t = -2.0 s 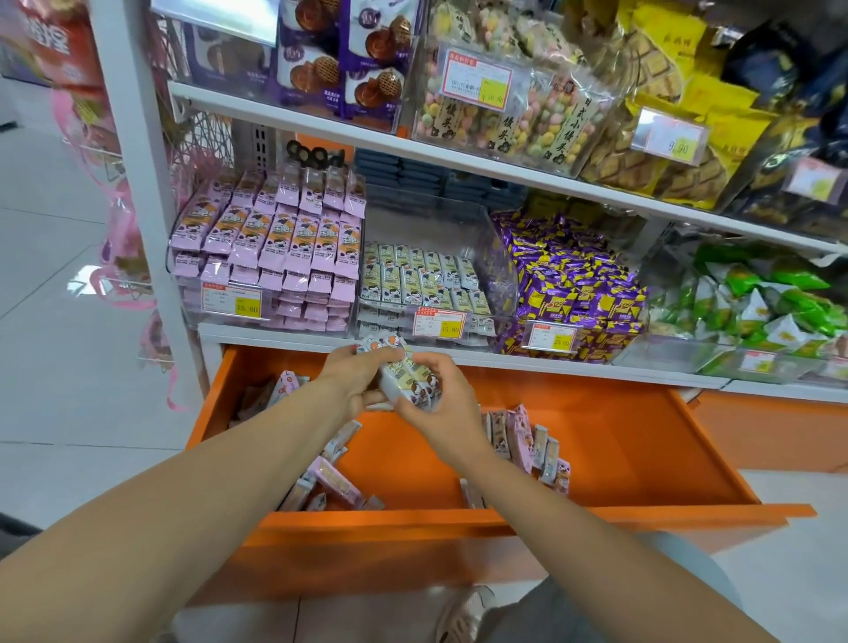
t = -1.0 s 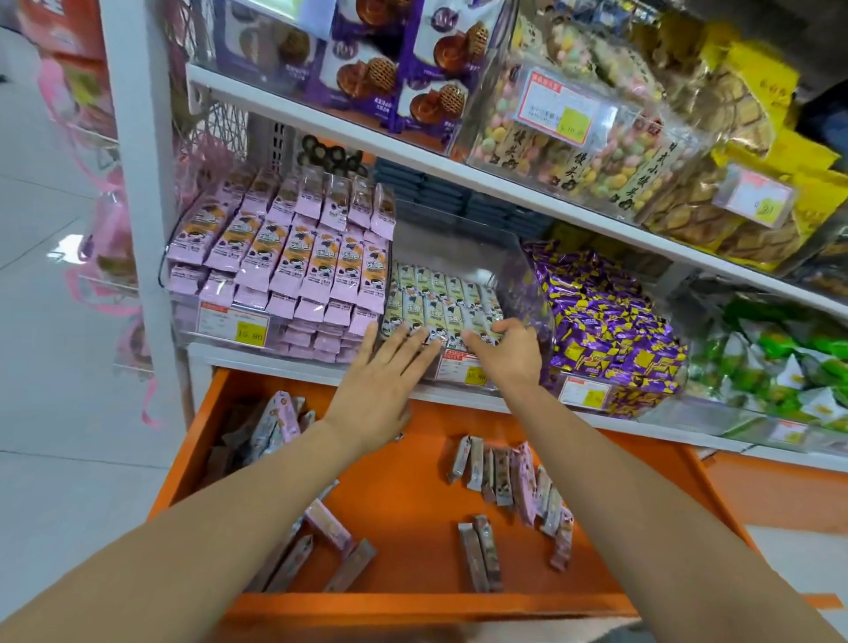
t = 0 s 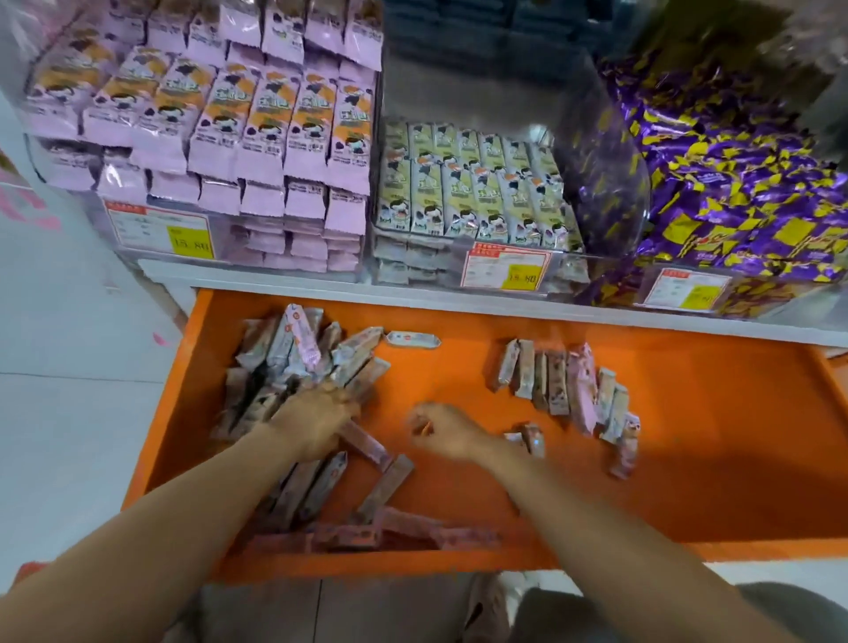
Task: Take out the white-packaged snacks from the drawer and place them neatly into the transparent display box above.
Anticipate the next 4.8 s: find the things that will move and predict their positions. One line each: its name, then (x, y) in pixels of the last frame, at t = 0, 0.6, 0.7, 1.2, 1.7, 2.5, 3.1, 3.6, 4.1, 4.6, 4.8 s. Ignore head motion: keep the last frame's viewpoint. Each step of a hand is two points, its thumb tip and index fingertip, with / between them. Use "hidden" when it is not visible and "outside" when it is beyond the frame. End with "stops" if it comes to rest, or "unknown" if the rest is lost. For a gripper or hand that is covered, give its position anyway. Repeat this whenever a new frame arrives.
pink snack packet: (364, 444) (363, 442) (365, 436) (372, 391) (362, 371) (369, 416) (396, 377) (436, 275) (435, 268) (426, 257) (417, 254)
white snack packet: (386, 487) (378, 493) (381, 480) (405, 389) (417, 387) (424, 404) (433, 358) (623, 219) (578, 222) (578, 215) (578, 215)
left hand: (339, 427)/(358, 408) (348, 434)/(356, 415) (353, 424)/(354, 400) (352, 383)/(375, 394) (381, 370)/(380, 375) (392, 418)/(388, 417) (416, 374)/(416, 372) (456, 268)/(445, 285) (455, 261)/(437, 275) (448, 252)/(428, 271) (417, 233)/(421, 261)
right hand: (408, 439)/(406, 426) (404, 481)/(404, 467) (400, 475)/(409, 466) (422, 371)/(416, 359) (435, 330)/(420, 350) (425, 379)/(427, 375) (414, 383)/(422, 324) (639, 219)/(668, 216) (587, 226)/(603, 220) (461, 278)/(485, 231) (424, 321)/(443, 262)

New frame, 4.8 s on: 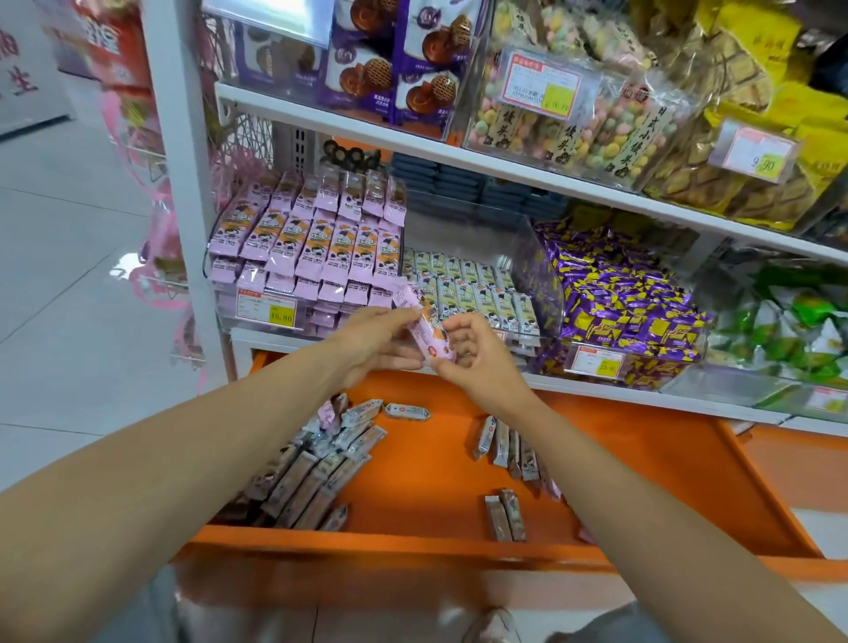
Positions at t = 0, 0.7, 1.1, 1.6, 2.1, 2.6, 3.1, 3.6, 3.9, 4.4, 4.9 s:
pink snack packet: (424, 325) (402, 331) (345, 279) (317, 188) (307, 181) (306, 188) stops
pink snack packet: (326, 414) (326, 414) (326, 414) (326, 414) (326, 414) (326, 414) (326, 414) (326, 414) (325, 400) (324, 398) (296, 404)
left hand: (425, 312)/(425, 330) (394, 347)/(393, 350) (353, 296)/(351, 308) (277, 266)/(283, 234) (274, 272)/(280, 242) (277, 286)/(286, 269) (270, 423)/(268, 404) (259, 440)/(255, 406) (261, 439)/(256, 414) (259, 434)/(259, 412) (282, 379)/(279, 386)
right hand: (427, 363)/(439, 329) (418, 321)/(427, 290) (346, 307)/(365, 284) (323, 195)/(335, 188) (287, 184)/(309, 190) (300, 219)/(295, 213) (343, 391)/(342, 395) (303, 432)/(314, 408) (314, 430)/(319, 412) (318, 424)/(315, 418) (316, 425)/(308, 401)

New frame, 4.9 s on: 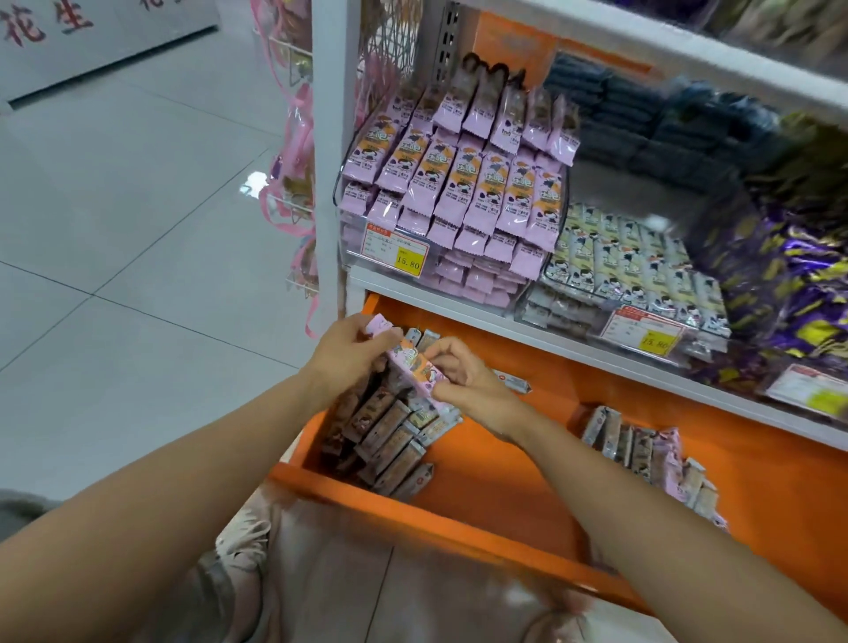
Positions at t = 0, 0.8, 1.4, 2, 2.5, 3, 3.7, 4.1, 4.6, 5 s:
pink snack packet: (409, 362) (446, 126) (432, 97) (427, 103) stops
white snack packet: hidden hidden hidden hidden hidden hidden (436, 366) (443, 377) (445, 379) (449, 402)
white snack packet: hidden hidden hidden hidden hidden hidden (477, 406) (479, 418) (493, 416) (505, 416)
left hand: (399, 331)/(392, 337) (372, 234)/(382, 179) (371, 257)/(384, 179) (409, 302)/(412, 295) (431, 396)/(438, 379) (425, 395)/(432, 365) (426, 400)/(426, 390) (438, 408)/(437, 401) (454, 411)/(450, 403) (459, 410)/(442, 381)
right hand: (428, 390)/(423, 362) (457, 124)/(477, 134) (406, 80)/(441, 95) (446, 173)/(439, 193) (487, 393)/(480, 373) (451, 410)/(455, 404) (468, 423)/(464, 419) (478, 432)/(471, 427) (494, 424)/(492, 407) (511, 419)/(505, 405)

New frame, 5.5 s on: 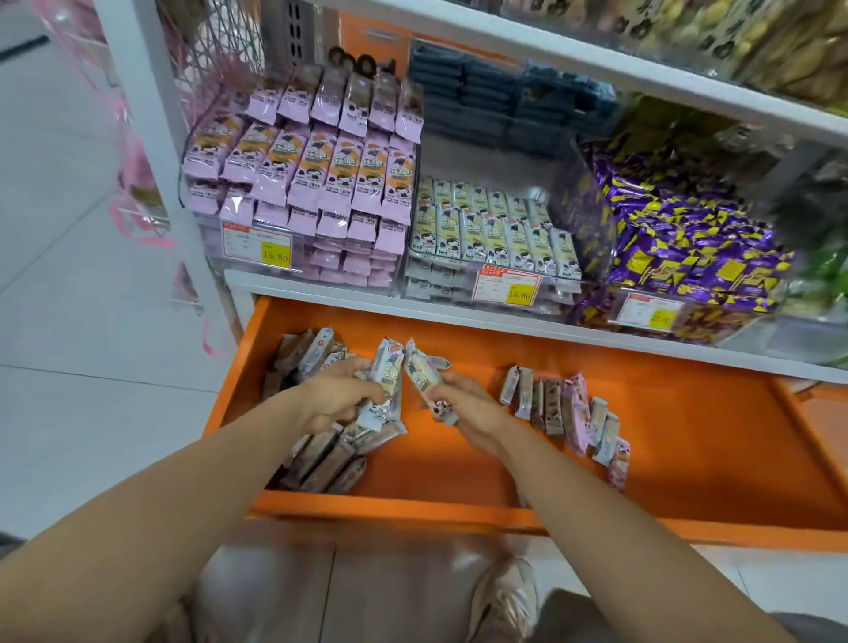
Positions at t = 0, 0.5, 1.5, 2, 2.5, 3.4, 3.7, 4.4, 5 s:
white snack packet: (382, 383) (400, 372) (477, 241) (447, 170) (432, 180) stops
white snack packet: (429, 383) (430, 369) (510, 241) (468, 167) (448, 179) stops
left hand: (384, 401)/(379, 365) (415, 383)/(400, 369) (439, 211)/(424, 234) (381, 215)/(396, 193) (381, 214)/(395, 195) (344, 411)/(347, 392) (320, 429)/(315, 403) (341, 403)/(356, 393) (370, 391)/(338, 360)
right hand: (424, 394)/(416, 384) (424, 372)/(430, 365) (491, 262)/(524, 225) (447, 164)/(484, 166) (429, 182)/(453, 180) (397, 400)/(392, 382) (377, 417)/(380, 400) (407, 410)/(410, 400) (404, 412)/(407, 393)

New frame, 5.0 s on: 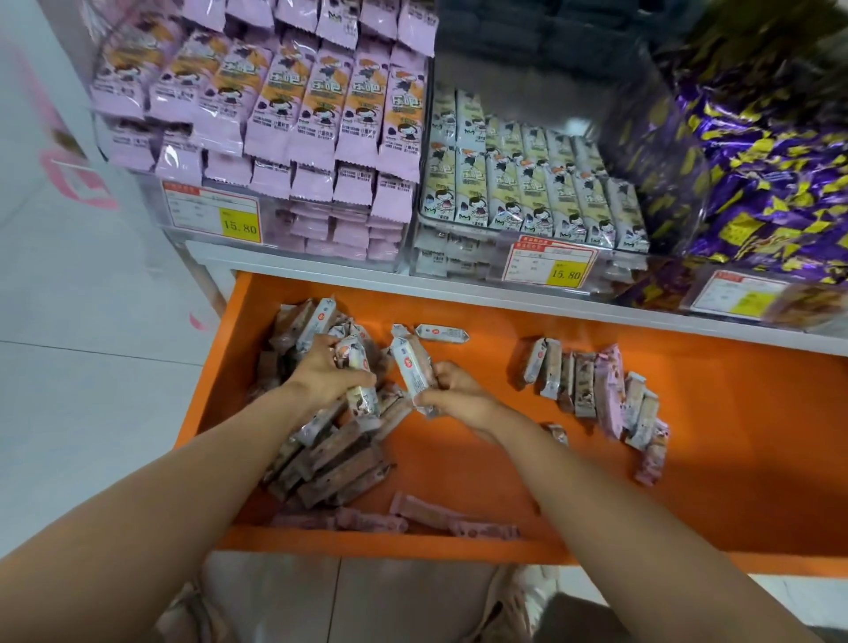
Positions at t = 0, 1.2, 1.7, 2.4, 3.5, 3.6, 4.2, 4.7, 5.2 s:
white snack packet: (360, 384) (376, 377) (372, 370) (516, 235) (499, 117) (498, 115) (499, 124) stops
white snack packet: (415, 371) (417, 370) (405, 369) (560, 239) (523, 114) (522, 113) (527, 130) stops
left hand: (375, 379)/(339, 340) (396, 382)/(385, 355) (398, 376)/(383, 356) (490, 226)/(478, 225) (413, 218)/(427, 178) (411, 220)/(427, 180) (386, 309)/(395, 291) (347, 427)/(345, 426) (355, 443)/(365, 441)
right hand: (416, 403)/(419, 380) (426, 373)/(418, 365) (407, 389)/(416, 371) (536, 273)/(590, 221) (487, 112)/(533, 119) (486, 112)/(526, 121) (463, 205)/(447, 233) (408, 410)/(403, 385) (387, 417)/(386, 407)

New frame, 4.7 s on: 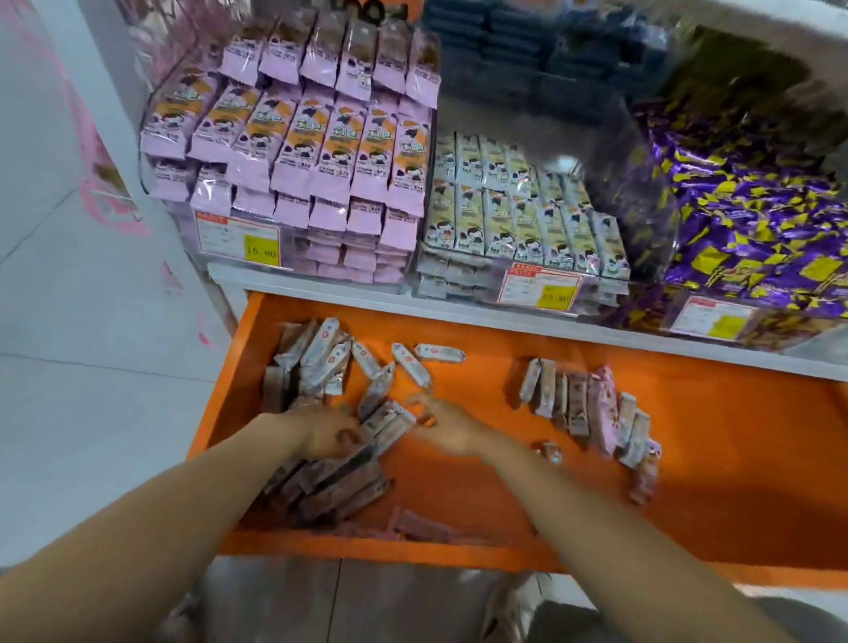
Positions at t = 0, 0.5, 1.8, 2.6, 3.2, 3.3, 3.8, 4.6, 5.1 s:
white snack packet: hidden (341, 415) (373, 396) (373, 397) (411, 360) (435, 341) (576, 178) (538, 164) (553, 165)
white snack packet: (392, 430) (381, 436) (431, 386) (404, 392) (443, 349) (468, 334) (608, 177) (560, 161) (582, 170)
left hand: (349, 441)/(347, 441) (355, 458)/(365, 456) (380, 395)/(372, 379) (401, 393)/(390, 376) (450, 344)/(401, 330) (468, 321)/(422, 320) (495, 309)/(511, 231) (464, 320)/(496, 247) (424, 351)/(439, 337)
right hand: (408, 425)/(403, 402) (387, 433)/(385, 424) (428, 386)/(421, 382) (401, 401)/(412, 383) (416, 407)/(458, 336) (449, 382)/(485, 316) (594, 184)/(635, 174) (534, 167)/(576, 174) (515, 228)/(499, 240)

